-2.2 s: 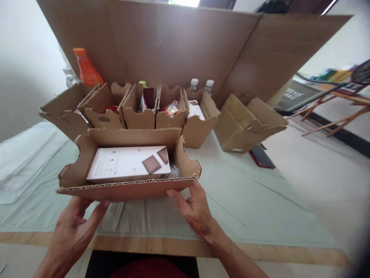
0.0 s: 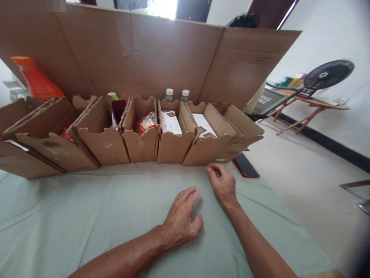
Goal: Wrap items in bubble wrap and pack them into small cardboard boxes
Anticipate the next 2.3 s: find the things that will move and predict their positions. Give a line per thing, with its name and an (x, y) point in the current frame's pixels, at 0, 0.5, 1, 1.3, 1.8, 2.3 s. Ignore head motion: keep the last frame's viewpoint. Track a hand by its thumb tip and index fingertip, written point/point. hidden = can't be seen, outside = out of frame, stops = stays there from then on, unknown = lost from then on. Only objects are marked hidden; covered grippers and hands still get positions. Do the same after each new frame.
small cardboard box with white carton: (175, 133) (177, 135) (243, 244) (220, 215) (137, 163) (137, 160)
left hand: (197, 219)/(199, 192) (190, 226)/(196, 206) (163, 245)/(158, 210) (153, 239)/(152, 209) (101, 197)/(99, 179) (103, 199)/(101, 175)
right hand: (208, 166)/(208, 166) (178, 149)/(172, 147) outside (232, 263)/(237, 251) (165, 196)/(164, 176) unknown

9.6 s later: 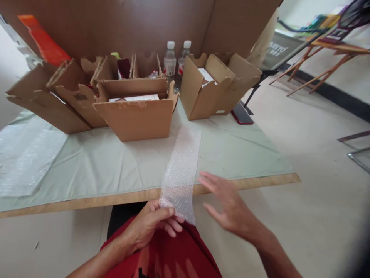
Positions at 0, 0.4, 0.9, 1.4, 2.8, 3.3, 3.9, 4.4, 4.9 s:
bubble wrap strip: (182, 174) (187, 156) (189, 152) (187, 154) (185, 152) (183, 161) (171, 92) (163, 97) (165, 97)
left hand: (178, 207)/(181, 215) (174, 195)/(179, 192) (177, 177)/(186, 169) (177, 166)/(182, 163) (172, 159)/(164, 151) (175, 163)/(173, 143) (147, 166)/(152, 159) (145, 166)/(149, 158) (122, 123)/(112, 109)
right hand: (206, 197)/(195, 178) (193, 170)/(190, 161) (193, 179)/(194, 166) (197, 175)/(195, 170) (194, 159)/(191, 154) (196, 159)/(191, 161) (176, 83)/(176, 89) (166, 95)/(164, 99) (166, 116)/(168, 103)

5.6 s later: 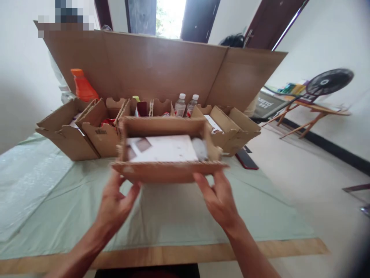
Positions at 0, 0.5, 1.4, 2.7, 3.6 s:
small cardboard box with white carton: (166, 152) (209, 166) (190, 134) (183, 119) (183, 119)
small cardboard box with red snack packet: (163, 109) (163, 109) (163, 109) (177, 160) (167, 151)
bubble wrap strip: (200, 148) (230, 176) hidden hidden hidden
left hand: (136, 176)/(128, 159) (181, 179)/(172, 156) (180, 183)/(176, 163) (138, 204)/(135, 187) (144, 176)/(140, 163)
right hand: (191, 170)/(194, 154) (224, 199)/(230, 188) (191, 157)/(196, 160) (199, 189)/(187, 186) (186, 173)/(186, 169)

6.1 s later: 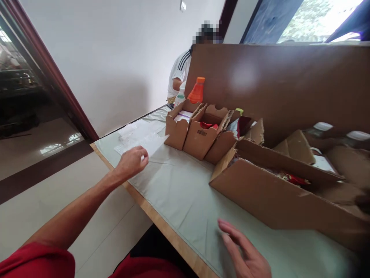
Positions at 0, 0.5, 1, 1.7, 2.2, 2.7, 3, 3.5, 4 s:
bubble wrap strip: (149, 148) (204, 228) (232, 247) (240, 255) (235, 250) (237, 254) (234, 248) (232, 244) (235, 271)
left hand: (145, 159)/(147, 162) (198, 264)/(204, 248) (187, 267)/(214, 257) (201, 265)/(218, 268) (207, 249)/(214, 235) (211, 253)/(218, 250) (214, 244)/(219, 235) (216, 232)/(219, 223) (230, 265)/(215, 222)

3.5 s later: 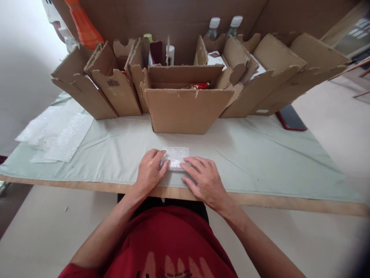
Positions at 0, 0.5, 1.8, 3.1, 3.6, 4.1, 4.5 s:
small cardboard box with red snack packet: (186, 100) (186, 100) (186, 100) (206, 126) (201, 112) (206, 115) (190, 95)
bubble wrap strip: (175, 160) (178, 174) (210, 93) hidden hidden hidden hidden
left hand: (166, 160)/(167, 153) (173, 174)/(164, 154) (157, 112)/(156, 82) (168, 128)/(161, 104) (183, 152)/(176, 123) (180, 152)/(177, 125) (168, 133)/(168, 128)
right hand: (184, 171)/(181, 164) (188, 180)/(185, 168) (224, 84)/(220, 85) unknown

